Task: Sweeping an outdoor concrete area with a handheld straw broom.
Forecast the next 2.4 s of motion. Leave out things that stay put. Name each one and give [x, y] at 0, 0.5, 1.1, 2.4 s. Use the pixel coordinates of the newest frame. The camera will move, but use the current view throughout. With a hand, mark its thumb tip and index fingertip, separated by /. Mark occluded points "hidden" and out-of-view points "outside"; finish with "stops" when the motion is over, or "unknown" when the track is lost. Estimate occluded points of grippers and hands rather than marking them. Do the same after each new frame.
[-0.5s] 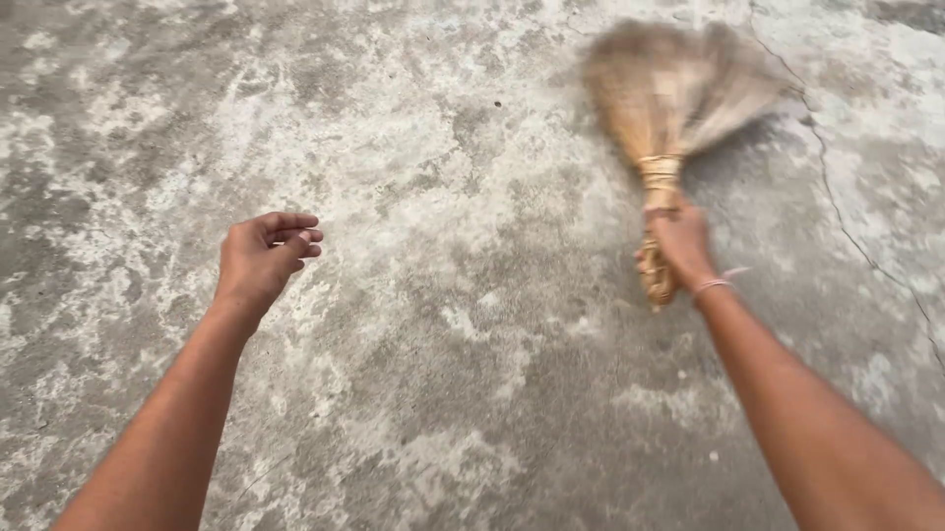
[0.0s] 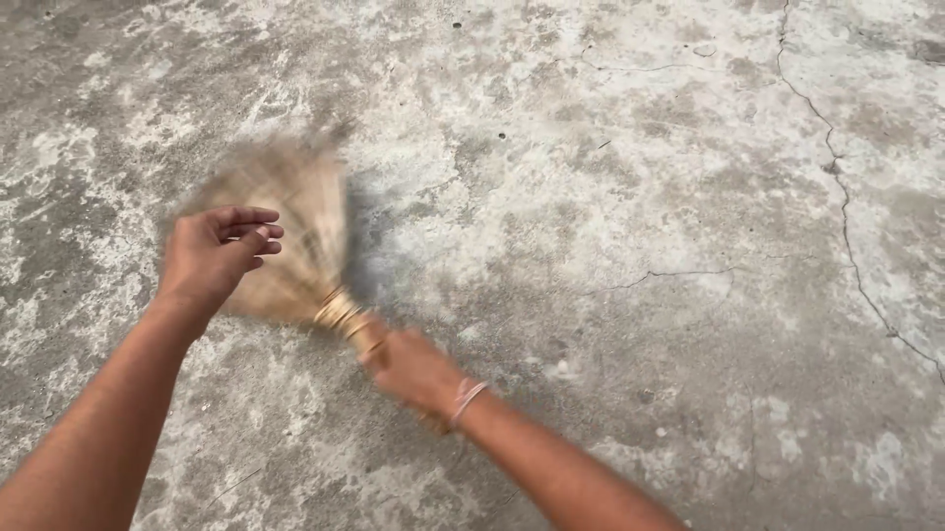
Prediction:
handheld straw broom: [300, 265] [548, 126] [460, 145] [480, 175]
left hand: [263, 236]/[270, 222] [274, 229]/[283, 212] [277, 246]/[287, 232] [229, 254]/[237, 239]
right hand: [384, 353]/[374, 314] [577, 233]/[575, 222] [475, 228]/[476, 224] [483, 263]/[494, 243]

